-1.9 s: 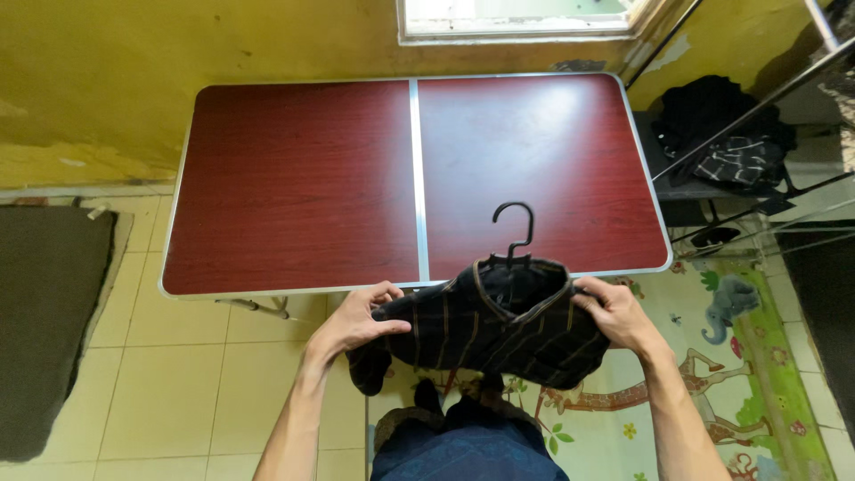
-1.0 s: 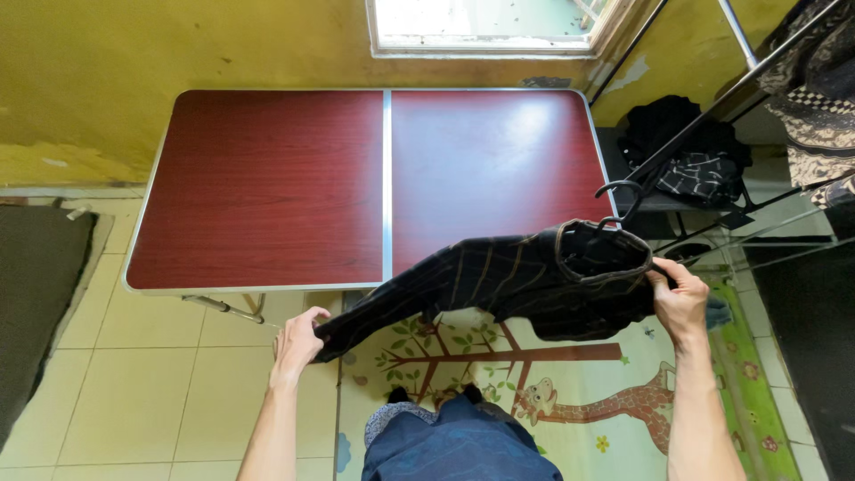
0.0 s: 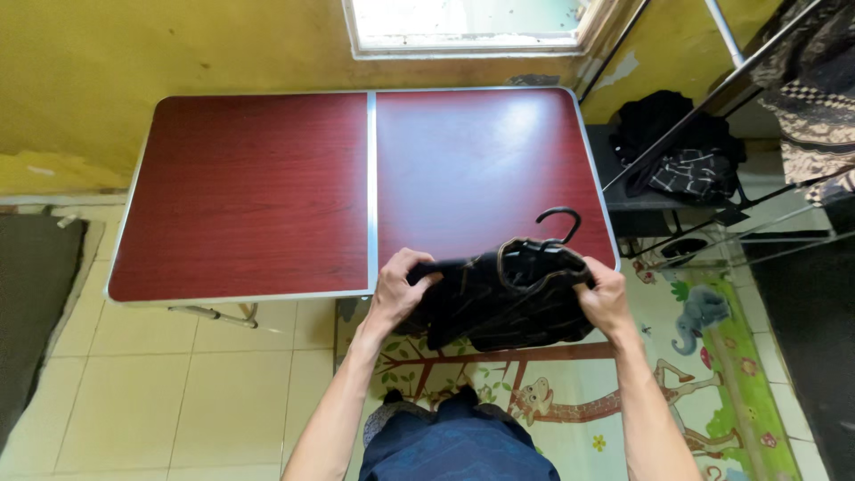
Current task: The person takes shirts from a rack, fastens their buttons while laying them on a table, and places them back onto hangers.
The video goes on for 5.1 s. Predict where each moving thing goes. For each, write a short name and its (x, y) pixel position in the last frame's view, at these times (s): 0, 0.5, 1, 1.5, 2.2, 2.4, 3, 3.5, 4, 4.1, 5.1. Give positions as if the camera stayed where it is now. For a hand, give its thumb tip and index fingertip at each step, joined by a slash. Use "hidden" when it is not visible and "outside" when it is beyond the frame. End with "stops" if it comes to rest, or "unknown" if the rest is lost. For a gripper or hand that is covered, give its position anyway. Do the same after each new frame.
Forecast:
dark shirt with tan checks on a hanger: (508, 302) (529, 294) (555, 277) (566, 274) (593, 271) (596, 276) (501, 295) (413, 285) (395, 285) (391, 280) (380, 280)
left hand: (436, 274)/(429, 261) (434, 294)/(413, 271) (380, 298)/(380, 290) (367, 316)/(367, 302) (326, 336)/(322, 327) (295, 347)/(302, 335) (458, 289)/(454, 277) (354, 248)/(353, 239) (308, 259)/(299, 248) (305, 257)/(296, 246) (296, 253)/(287, 245)
right hand: (570, 273)/(568, 260) (595, 271)/(595, 267) (638, 251)/(640, 241) (659, 246)/(662, 240) (706, 257)/(709, 254) (694, 261)/(696, 257) (542, 284)/(539, 279) (521, 307)/(519, 290) (532, 287)/(533, 278) (525, 309)/(525, 294) (605, 337)/(609, 323)

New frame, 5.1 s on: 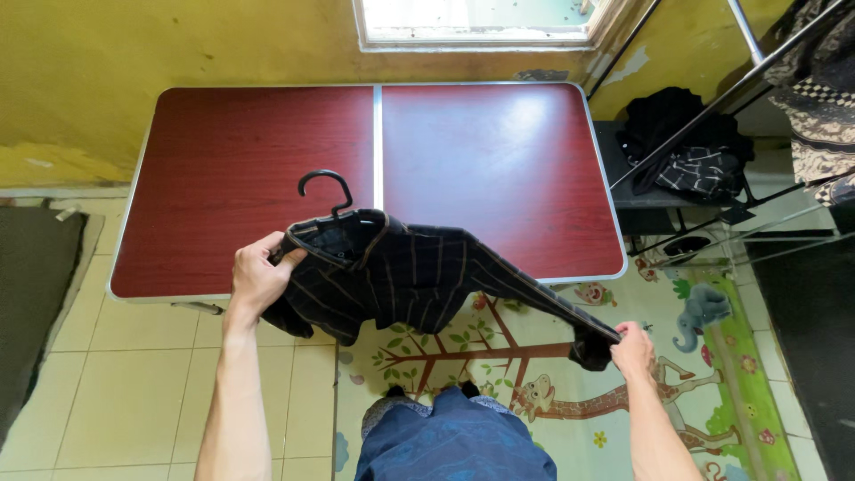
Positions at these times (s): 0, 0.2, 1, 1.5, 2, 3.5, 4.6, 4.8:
dark shirt with tan checks on a hanger: (387, 277) (399, 277) (435, 312) (503, 340) (669, 339) (852, 179) outside outside
left hand: (306, 248)/(297, 241) (336, 255)/(333, 243) (358, 295)/(362, 287) (448, 297)/(442, 284) (600, 271)/(590, 266) outside outside outside
right hand: (610, 336)/(614, 322) (551, 312)/(565, 290) (499, 290)/(500, 279) (598, 314)/(605, 309) (789, 350)/(777, 344) outside outside outside

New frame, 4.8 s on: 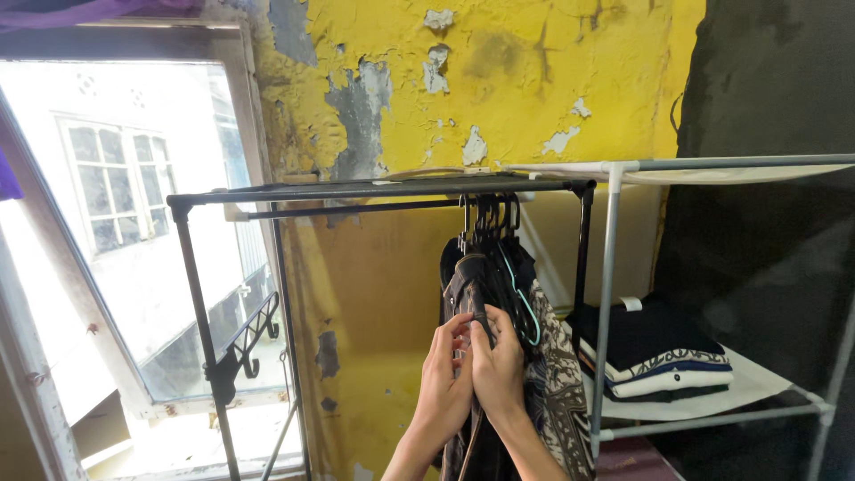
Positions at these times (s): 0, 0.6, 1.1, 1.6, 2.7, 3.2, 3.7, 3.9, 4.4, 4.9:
dark shirt with tan checks on a hanger: (468, 347) (458, 332) (467, 348) (479, 363) (486, 397) (524, 391) (601, 459) stops
left hand: (471, 347)/(468, 315) (459, 318)/(456, 292) (466, 309)/(465, 288) (486, 315)/(476, 279) (501, 324)/(485, 297) outside/(479, 469) outside outside outside outside
right hand: (476, 323)/(474, 310) (464, 298)/(461, 291) (472, 297)/(481, 274) (499, 282)/(494, 265) (502, 357)/(496, 325) outside outside outside outside outside

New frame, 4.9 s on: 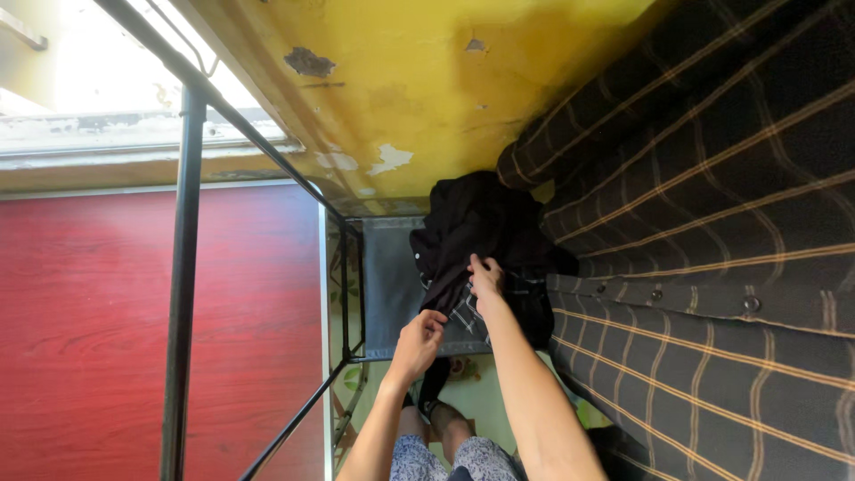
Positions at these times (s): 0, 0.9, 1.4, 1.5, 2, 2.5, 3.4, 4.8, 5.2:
plain dark short-sleeved shirt: (474, 238) (481, 324) (439, 391) (436, 407) outside outside outside outside outside
left hand: (438, 330)/(442, 320) (444, 430)/(463, 418) (434, 361)/(421, 326) (426, 371)/(427, 340) outside outside outside outside outside
right hand: (470, 254)/(473, 260) (512, 299)/(490, 298) (457, 399)/(447, 362) (465, 395)/(456, 360) (400, 480)/(398, 447) outside outside outside outside

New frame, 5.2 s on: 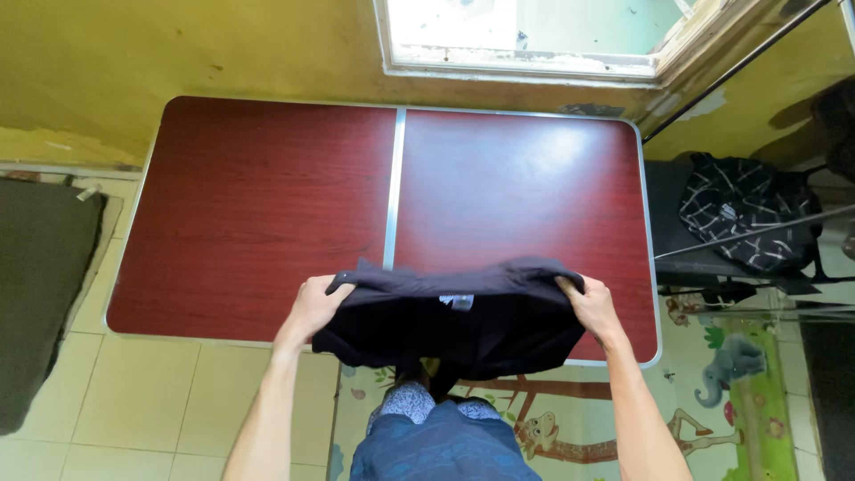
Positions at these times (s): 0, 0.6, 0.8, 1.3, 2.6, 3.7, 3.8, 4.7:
plain dark short-sleeved shirt: (452, 321) (449, 252) (441, 247) (435, 251) (432, 263) (435, 270) (439, 269) (435, 257)
left hand: (353, 289)/(352, 285) (298, 157)/(298, 146) (360, 193)/(350, 182) (423, 235)/(416, 211) (369, 306)/(362, 289) (357, 286)/(352, 282) (371, 269)/(367, 266) (434, 280)/(425, 262)
right hand: (558, 285)/(558, 284) (605, 171)/(605, 154) (541, 202)/(552, 192) (469, 250)/(480, 237) (505, 300)/(508, 284) (537, 308)/(544, 309) (540, 286)/(543, 290) (463, 287)/(467, 281)

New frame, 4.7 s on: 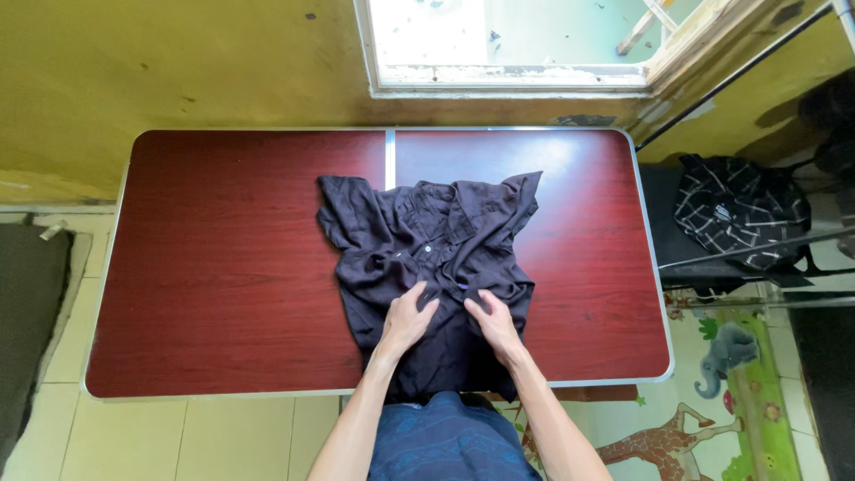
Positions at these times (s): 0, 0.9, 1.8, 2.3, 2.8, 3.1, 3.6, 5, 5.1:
left hand: (435, 301)/(424, 281) (436, 308)/(425, 308) (418, 312)/(408, 289) (426, 302)/(419, 297) (447, 305)/(443, 298) (437, 300)/(427, 292) (429, 292)/(422, 285) (445, 297)/(440, 296) (446, 297)/(441, 296)
right hand: (466, 304)/(468, 296) (464, 275)/(461, 268) (480, 309)/(479, 297) (472, 298)/(472, 287) (451, 317)/(453, 304) (461, 311)/(462, 303) (468, 303)/(465, 298) (463, 305)/(454, 302) (461, 305)/(454, 300)

